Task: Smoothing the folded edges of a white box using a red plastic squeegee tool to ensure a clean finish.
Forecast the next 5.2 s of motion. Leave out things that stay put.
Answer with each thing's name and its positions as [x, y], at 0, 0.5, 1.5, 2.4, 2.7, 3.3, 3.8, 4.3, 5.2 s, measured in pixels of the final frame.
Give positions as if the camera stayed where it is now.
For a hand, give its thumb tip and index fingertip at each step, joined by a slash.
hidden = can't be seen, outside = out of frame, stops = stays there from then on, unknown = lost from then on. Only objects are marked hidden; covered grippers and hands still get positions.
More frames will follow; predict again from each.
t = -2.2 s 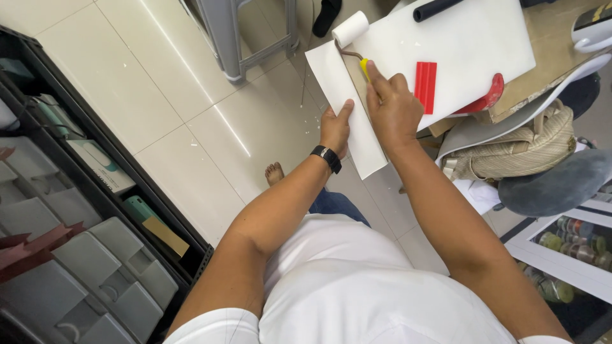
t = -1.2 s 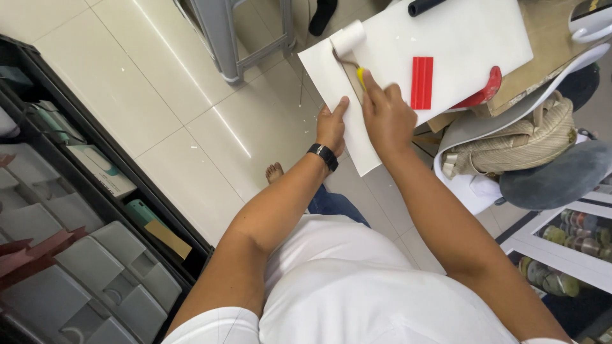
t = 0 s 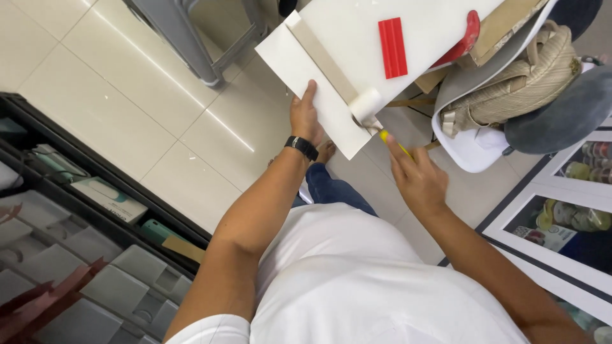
small paint roller with yellow handle: [378, 130] [443, 127] outside hidden hidden hidden hidden hidden hidden
red plastic squeegee: [392, 48] [392, 48] [388, 54] [310, 99] [317, 99] [320, 107] [343, 92] [337, 81] [372, 117]
white paper-covered box piece: [320, 84] [320, 80] [342, 57] [345, 70] [347, 67] [341, 67] [340, 69] [341, 65] [333, 59]
left hand: [313, 79]/[314, 82] [314, 76]/[313, 78] [352, 91]/[303, 22] [352, 72]/[349, 62] [350, 75]/[348, 62] [302, 82]/[335, 75] [308, 61]/[342, 53] [306, 49]/[342, 42] [295, 60]/outside
right hand: [399, 157]/[389, 144] [451, 154]/[452, 143] [382, 49]/[404, 37] [331, 68]/[315, 76] [349, 71]/[316, 73] [340, 82]/[318, 105] [333, 98]/[364, 92] [334, 100]/[360, 85] [360, 120]/[386, 114]

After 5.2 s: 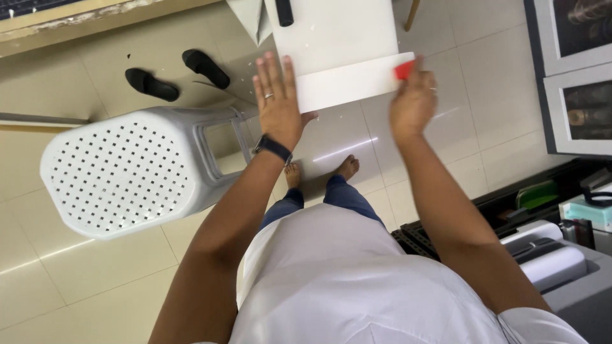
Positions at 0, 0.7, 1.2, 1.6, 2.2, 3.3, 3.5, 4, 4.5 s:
red plastic squeegee: [404, 71] [292, 93] [302, 103] [291, 102] [291, 109] [331, 93] [358, 91] [326, 91] [301, 98]
left hand: [319, 115]/[287, 62] [307, 117]/[282, 83] [312, 112]/[294, 85] [309, 119]/[291, 89] [311, 116]/[301, 94] [314, 113]/[297, 87] [312, 114]/[299, 87] [311, 115]/[295, 85] [308, 117]/[290, 95]
right hand: [400, 84]/[415, 58] [310, 110]/[305, 79] [311, 105]/[296, 87] [301, 104]/[283, 90] [299, 105]/[279, 96] [342, 99]/[333, 83] [351, 103]/[359, 81] [332, 104]/[333, 83] [317, 109]/[320, 84]

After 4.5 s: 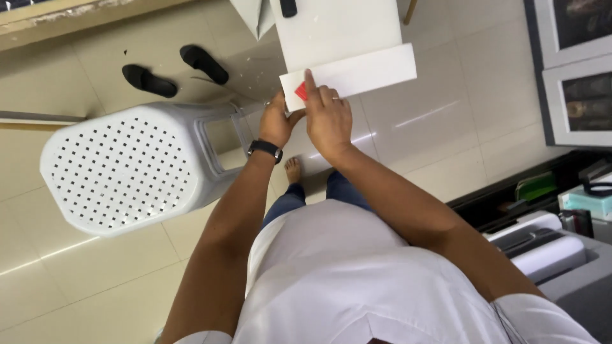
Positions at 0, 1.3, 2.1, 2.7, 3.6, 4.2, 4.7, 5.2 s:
red plastic squeegee: [302, 91] [364, 75] [325, 82] [434, 54] [403, 56] [393, 60] [377, 73] [389, 57]
left hand: [310, 110]/[291, 89] [303, 109]/[291, 92] [300, 111]/[286, 90] [301, 111]/[284, 90] [352, 94]/[360, 72] [346, 95]/[354, 69] [351, 95]/[349, 63] [353, 92]/[352, 63]
right hand: [319, 101]/[322, 76] [381, 94]/[379, 67] [357, 96]/[350, 76] [429, 68]/[440, 41] [420, 54]/[401, 46] [408, 63]/[388, 54] [391, 65]/[371, 64] [396, 62]/[384, 47]

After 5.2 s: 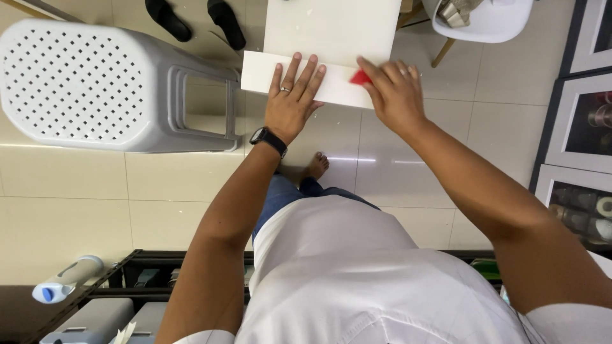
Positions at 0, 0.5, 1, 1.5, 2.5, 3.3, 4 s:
red plastic squeegee: [360, 77] [363, 87] [358, 84] [315, 76] [309, 91] [275, 76] [252, 73]
left hand: [323, 99]/[326, 69] [323, 95]/[331, 77] [323, 95]/[330, 79] [325, 98]/[305, 65] [296, 94]/[261, 64] [298, 98]/[255, 67] [298, 99]/[258, 71]
right hand: [366, 85]/[357, 65] [377, 89]/[365, 74] [368, 87]/[357, 68] [328, 80]/[311, 58] [319, 87]/[305, 76] [288, 77]/[272, 65] [265, 70]/[249, 65]

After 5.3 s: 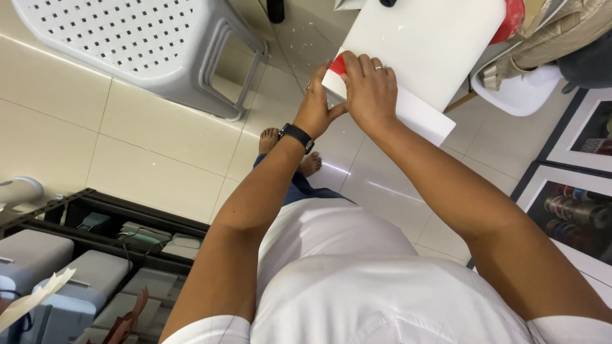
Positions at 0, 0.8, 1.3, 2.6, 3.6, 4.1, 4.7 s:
red plastic squeegee: [338, 65] [382, 89] [346, 67] [340, 76] [348, 84] [344, 80] [345, 75]
left hand: [350, 103]/[327, 61] [357, 104]/[329, 59] [354, 102]/[329, 60] [335, 95]/[340, 65] [334, 99]/[338, 58] [329, 98]/[338, 59] [330, 96]/[339, 58]
right hand: [344, 73]/[347, 53] [388, 99]/[392, 83] [354, 78]/[355, 60] [349, 96]/[369, 78] [338, 90]/[366, 82] [334, 86]/[362, 79] [333, 81]/[360, 68]

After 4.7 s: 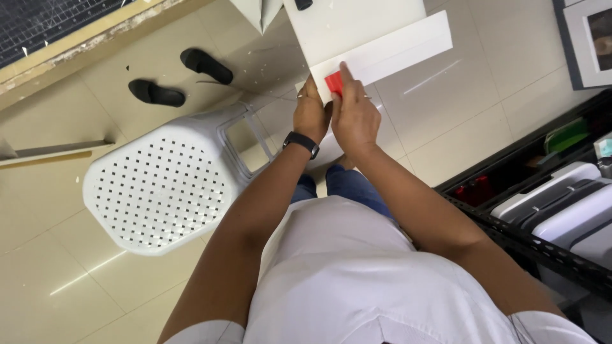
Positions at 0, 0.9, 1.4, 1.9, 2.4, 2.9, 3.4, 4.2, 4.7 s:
red plastic squeegee: [335, 83] [328, 87] [365, 67] [371, 68] [339, 82] [331, 85] [346, 79] [340, 82] [360, 69]
left hand: [335, 100]/[312, 72] [336, 98]/[312, 78] stops
right hand: [331, 96]/[339, 66] [352, 96]/[352, 68] [379, 81]/[383, 60] [362, 83]/[375, 55] [340, 92]/[353, 66] [332, 98]/[343, 72] [360, 83]/[369, 61] [359, 88]/[366, 66] [383, 86]/[381, 55]

